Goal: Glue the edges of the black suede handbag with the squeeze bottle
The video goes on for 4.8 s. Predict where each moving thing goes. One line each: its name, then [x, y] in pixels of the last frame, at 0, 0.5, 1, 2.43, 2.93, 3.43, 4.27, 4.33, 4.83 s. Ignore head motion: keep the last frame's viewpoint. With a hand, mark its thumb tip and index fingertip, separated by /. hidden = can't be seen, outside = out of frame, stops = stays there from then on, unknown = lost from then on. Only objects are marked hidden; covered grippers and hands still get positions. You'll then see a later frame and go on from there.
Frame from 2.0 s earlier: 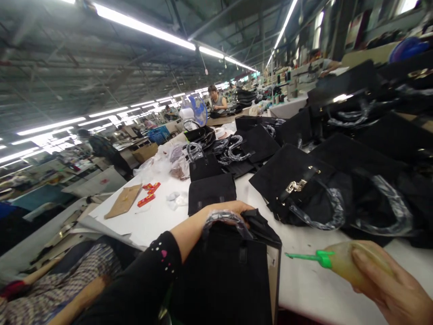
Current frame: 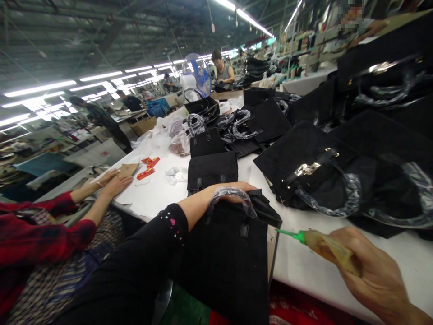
black suede handbag: [227, 253] [227, 251] [228, 252] [228, 254] [223, 244] [233, 221] stops
glue squeeze bottle with green nozzle: [330, 250] [324, 253] [326, 255] hidden hidden hidden [330, 232] [331, 235] [328, 226]
left hand: [254, 213]/[260, 205] [253, 212]/[258, 205] [254, 212]/[259, 206] [254, 212]/[258, 205] [245, 209]/[252, 202] [231, 180]/[236, 180] [229, 179]/[238, 179] [229, 179]/[238, 179] [233, 178]/[244, 177]
right hand: [329, 249]/[327, 250] [328, 253]/[325, 258] [330, 257]/[332, 266] unknown

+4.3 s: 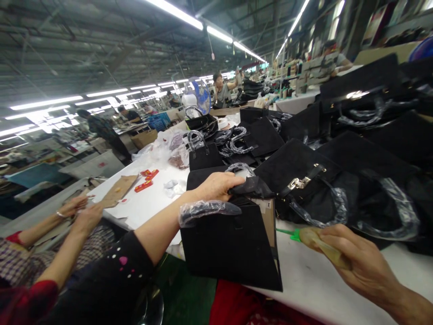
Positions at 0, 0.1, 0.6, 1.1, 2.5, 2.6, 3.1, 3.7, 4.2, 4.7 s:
glue squeeze bottle with green nozzle: [323, 246] [324, 248] [321, 239] hidden [313, 251] [314, 251] [321, 254] [316, 254] [313, 250] [314, 251]

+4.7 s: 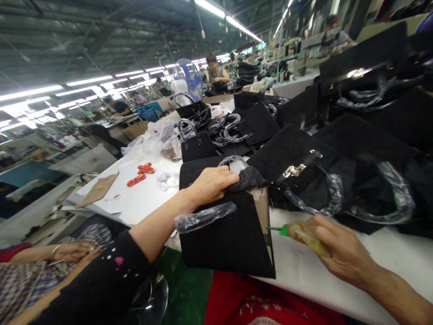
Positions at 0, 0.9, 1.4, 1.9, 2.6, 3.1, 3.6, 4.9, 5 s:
black suede handbag: [227, 226] [230, 230] [233, 236] [234, 240] [234, 237] [234, 237] [235, 235] stops
glue squeeze bottle with green nozzle: [307, 239] [310, 245] [314, 256] [319, 268] [321, 261] [316, 265] hidden [323, 275] [323, 276]
left hand: [219, 187]/[230, 189] [223, 191]/[232, 194] [236, 195]/[235, 197] [238, 196]/[235, 198] [238, 195]/[236, 197] stops

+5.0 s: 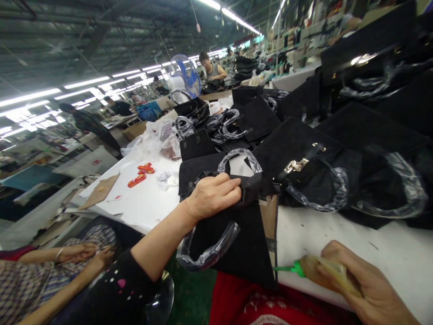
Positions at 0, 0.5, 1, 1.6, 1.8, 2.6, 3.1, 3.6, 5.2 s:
black suede handbag: [235, 230] [236, 231] [236, 231] [236, 238] [231, 249] [241, 253] [248, 257] [253, 247] hidden
glue squeeze bottle with green nozzle: [327, 274] [333, 282] [328, 264] [327, 266] [331, 266] [359, 277] [345, 255] [358, 273] hidden
left hand: [236, 191]/[238, 192] [237, 192]/[238, 192] [236, 192]/[238, 192] [227, 213]/[231, 212] [218, 230]/[226, 226] unknown
right hand: [325, 265]/[327, 276] [327, 268]/[329, 280] [327, 266]/[325, 271] [327, 262]/[321, 265] [332, 264]/[328, 265] [361, 276]/[351, 272] [347, 254]/[343, 253] [362, 274]/[355, 267] unknown

